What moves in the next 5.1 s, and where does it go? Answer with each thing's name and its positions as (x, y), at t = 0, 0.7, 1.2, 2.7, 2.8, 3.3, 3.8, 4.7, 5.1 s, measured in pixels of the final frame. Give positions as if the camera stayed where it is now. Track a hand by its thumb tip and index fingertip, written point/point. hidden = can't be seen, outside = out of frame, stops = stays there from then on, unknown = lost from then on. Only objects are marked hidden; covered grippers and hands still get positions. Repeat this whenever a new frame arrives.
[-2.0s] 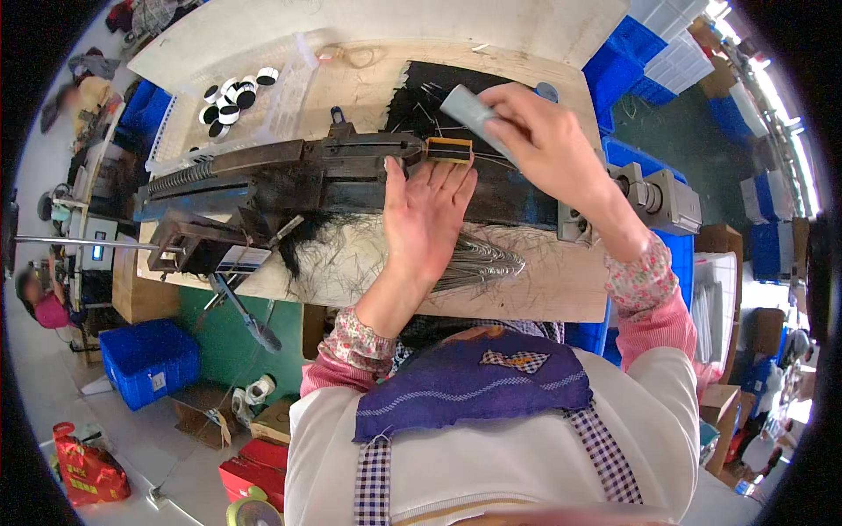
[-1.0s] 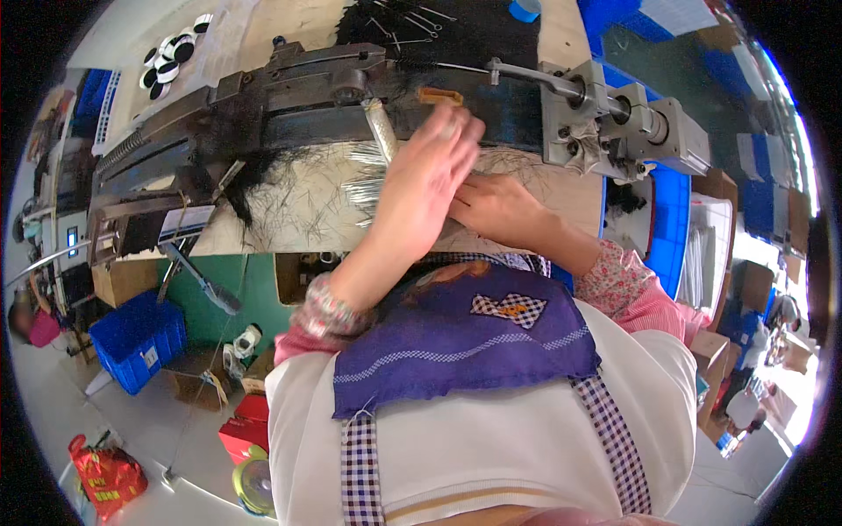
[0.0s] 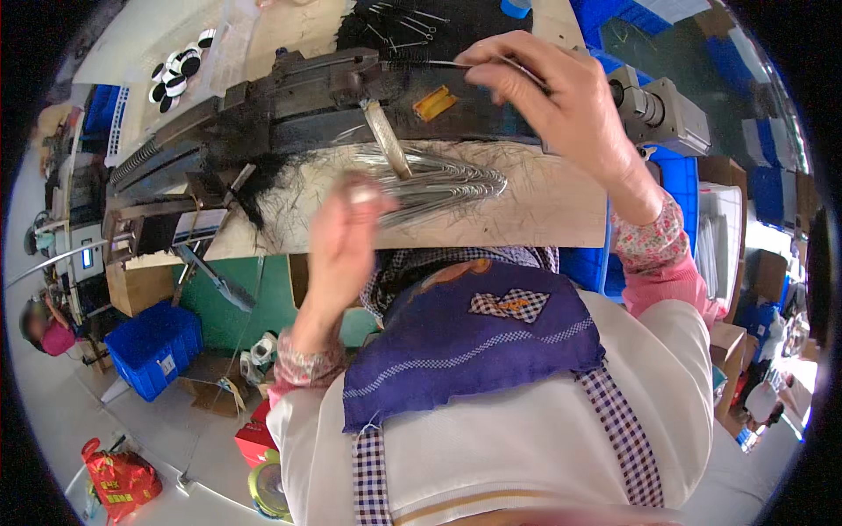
flat gray metal blade: (521, 71) (453, 67) (448, 57) (493, 126) (535, 125) (447, 14) (427, 22) (405, 55) (402, 20)
small yellow bristle holder: (434, 103) (434, 103) (434, 103) (476, 139) (510, 134) (452, 28) (427, 64) (397, 67) (395, 64)
folded wire brush stem: (382, 197) (214, 201) (431, 59) (434, 66) stops
tuft of black bristles: hidden hidden hidden (239, 189) (259, 168) (399, 62) (401, 57) (395, 60) (392, 62)
left hand: (367, 187)/(379, 186) (248, 211)/(258, 198) (426, 79)/(421, 78) (252, 184)/(269, 183) (321, 135)/(340, 140) (404, 72)/(423, 85) (399, 65)/(432, 79) (330, 81)/(412, 59) (327, 75)/(410, 58)
right hand: (485, 73)/(474, 60) (483, 71)/(483, 64) (457, 65)/(456, 49) (486, 129)/(496, 118) (517, 127)/(529, 119) (476, 26)/(449, 4) (428, 48)/(419, 47) (431, 56)/(419, 49) (423, 39)/(411, 22)

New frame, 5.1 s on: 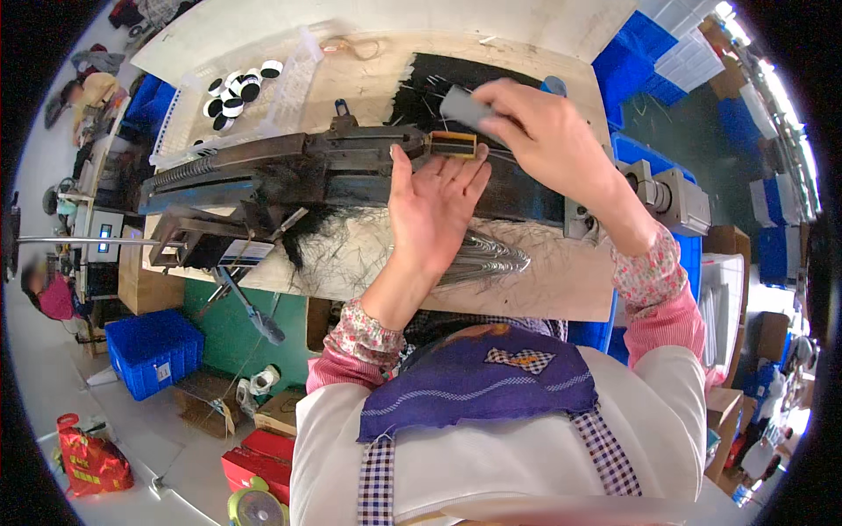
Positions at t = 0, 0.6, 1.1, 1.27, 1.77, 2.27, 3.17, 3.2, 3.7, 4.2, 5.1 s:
flat gray metal blade: (467, 109) (495, 220) (505, 279) (528, 274) (515, 222) (493, 154) (494, 154) (491, 152) (426, 138) (476, 212) (582, 125)
small yellow bristle holder: (453, 145) (449, 153) (506, 169) (506, 169) (506, 169) (506, 169) (506, 169) (506, 169) (506, 169) (506, 169) (571, 145)
silver clamp handle: (428, 207) (428, 207) (428, 207) (428, 207) (428, 207) (428, 207) (428, 207) (428, 207) (355, 185) (421, 211) (421, 211)
folded wire brush stem: hidden hidden hidden hidden (586, 220) (446, 217) (478, 154) (473, 149) (478, 150) stops
tuft of black bristles: hidden hidden hidden hidden hidden hidden hidden hidden hidden (294, 223) (450, 140)
left hand: (395, 144)/(465, 142) (413, 144)/(447, 143) (445, 287)/(451, 245) (269, 296)/(229, 285) (382, 288)/(320, 239) (440, 228)/(450, 234) (473, 163)/(469, 167) (461, 160)/(457, 162) (339, 155)/(377, 154) (299, 233)/(320, 235) (462, 152)/(473, 166)
right hand: (482, 130)/(474, 112) (481, 168)/(482, 148) (521, 275)/(518, 268) (532, 276)/(526, 265) (599, 214)/(601, 207) (519, 164)/(511, 149) (505, 156)/(505, 144) (501, 156)/(502, 145) (434, 149)/(432, 136) (493, 202)/(475, 179) (591, 142)/(584, 122)

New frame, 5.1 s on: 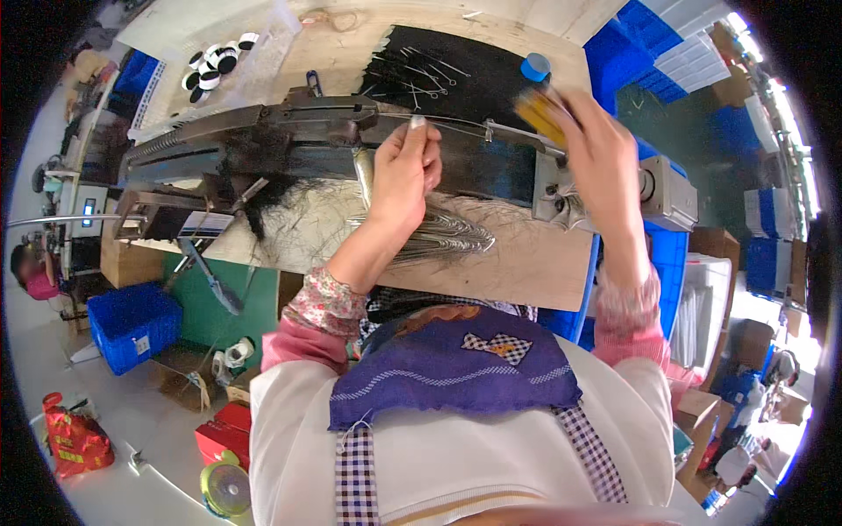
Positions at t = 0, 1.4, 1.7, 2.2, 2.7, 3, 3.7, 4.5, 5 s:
flat gray metal blade: (554, 99) (403, 112) (420, 110) (420, 107) (420, 96) (454, 163) (495, 259) (495, 186) (455, 134)
small yellow bristle holder: (539, 118) (408, 121) (407, 113) (411, 115) (405, 115) (398, 111) (442, 157) stops
silver clamp handle: (363, 178) (363, 178) (363, 178) (363, 178) (363, 178) (363, 178) (363, 178) (363, 178) (372, 154)
folded wire brush stem: hidden hidden hidden hidden hidden hidden hidden (399, 241) (290, 145)
left hand: (424, 124)/(435, 139) (344, 125)/(421, 118) (344, 116)/(419, 111) (349, 111)/(422, 109) (341, 123)/(395, 131) (354, 111)/(418, 110) (303, 250)/(270, 216) (403, 250)/(414, 257) (356, 145)/(377, 165)
right hand: (563, 117)/(557, 95) (430, 112)/(422, 105) (450, 114)/(441, 103) (447, 110)/(438, 101) (449, 124)/(450, 97) (442, 140)/(433, 112) (499, 264)/(495, 253) (484, 189)/(465, 169) (480, 135)/(465, 121)

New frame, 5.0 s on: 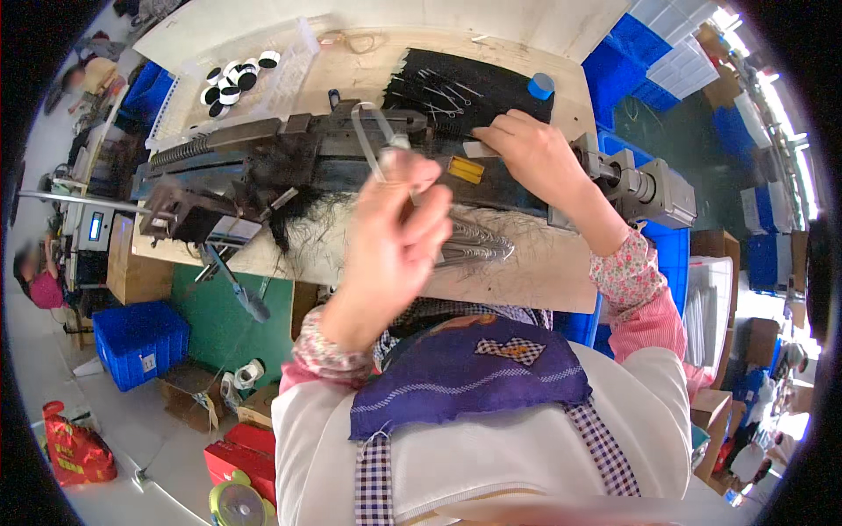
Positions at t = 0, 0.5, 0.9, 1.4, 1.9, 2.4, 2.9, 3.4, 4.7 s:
flat gray metal blade: (479, 149) (475, 86) (460, 125) (430, 126) (465, 153) (568, 182) (499, 72) (460, 115) (444, 124)
small yellow bristle holder: (466, 168) (466, 168) (466, 168) (466, 168) (471, 170) (551, 197) (494, 95) (447, 129) (439, 128)
silver clamp handle: (407, 164) (327, 176) (327, 176) (394, 177) (408, 191) stops
folded wire brush stem: (460, 134) (456, 89) hidden hidden hidden hidden hidden hidden hidden
folded wire brush stem: (371, 135) (499, 165) (442, 125) (445, 129) stops
tuft of black bristles: hidden hidden hidden hidden (269, 194) (510, 144) (492, 132) (444, 125) (437, 128)
left hand: (401, 152)/(421, 171) (502, 174)/(488, 178) (410, 139)/(415, 133) (401, 159)/(421, 156) (271, 204)/(293, 210) (501, 151)/(505, 173) (495, 139)/(500, 155) (447, 135)/(461, 150) (388, 133)/(453, 129)
right hand: (501, 149)/(487, 137) (484, 94)/(478, 82) (455, 136)/(447, 124) (425, 136)/(428, 123) (479, 162)/(482, 149) (555, 190)/(562, 181) (506, 79)/(508, 65) (464, 128)/(453, 121) (476, 130)/(469, 122)

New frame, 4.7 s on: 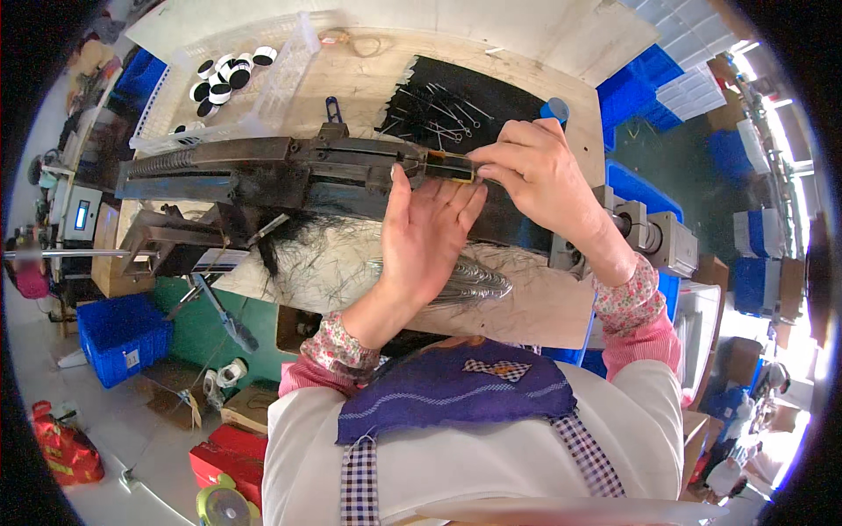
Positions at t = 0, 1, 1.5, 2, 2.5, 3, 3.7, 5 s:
flat gray metal blade: (454, 162) (471, 137) (484, 202) (492, 250) (496, 285) (531, 282) (474, 201) (438, 157)
small yellow bristle holder: (449, 168) (455, 168) (440, 160) (478, 219) (494, 216) stops
silver clamp handle: (410, 235) (410, 235) (410, 235) (410, 235) (410, 235) (410, 235) (320, 208) (384, 218)
blue-handled lever: (237, 330) (237, 330) (237, 330) (237, 330) (188, 328) (226, 340) stops
folded wire brush stem: (469, 202) (469, 202) (469, 202) (469, 202) (469, 202) (469, 202) (462, 184) hidden
folded wire brush stem: hidden hidden hidden hidden hidden (483, 284) (256, 213) hidden
left hand: (392, 168)/(463, 168) (381, 169)/(456, 169) (397, 150)/(452, 151) (461, 228)/(471, 217) (192, 329)/(156, 327) (479, 302)/(481, 262) (316, 256)/(337, 252) (367, 181)/(418, 187)
right hand: (489, 172)/(482, 162) (491, 152)/(484, 137) (474, 186)/(475, 164) (479, 303)/(474, 296) (485, 294)/(488, 281) (515, 281)/(517, 262) (496, 208)/(496, 199) (431, 165)/(434, 151)

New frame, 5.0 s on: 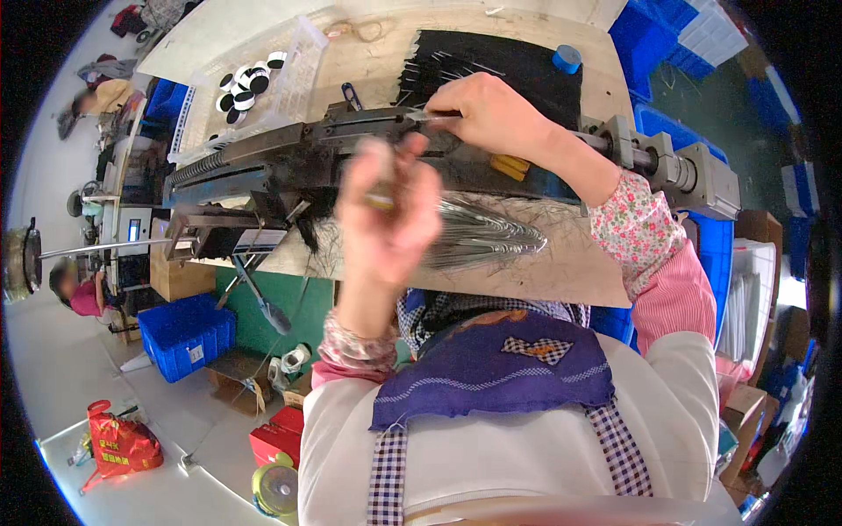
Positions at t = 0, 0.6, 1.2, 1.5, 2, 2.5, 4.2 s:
flat gray metal blade: (438, 116) (496, 139) (516, 156) (529, 165) (559, 187) (468, 87) (455, 86)
small yellow bristle holder: (510, 166) (517, 168) (522, 170) (536, 179) (567, 201) (466, 119) (448, 122)
silver clamp handle: (383, 178) (412, 191) stops
tuft of black bristles: hidden (283, 213) (306, 220) (531, 131) (476, 115) (458, 111) (450, 121)
left hand: (363, 147)/(413, 144) (278, 228)/(300, 228) (314, 223)/(330, 221) (534, 142)/(540, 167) (489, 125)/(501, 144) (454, 125)/(473, 139) (378, 133)/(440, 118)
right hand: (432, 124)/(434, 111) (499, 148)/(503, 127) (526, 160)/(531, 149) (525, 166)/(525, 160) (578, 193)/(569, 179) (474, 112)/(463, 108) (477, 104)/(478, 80)

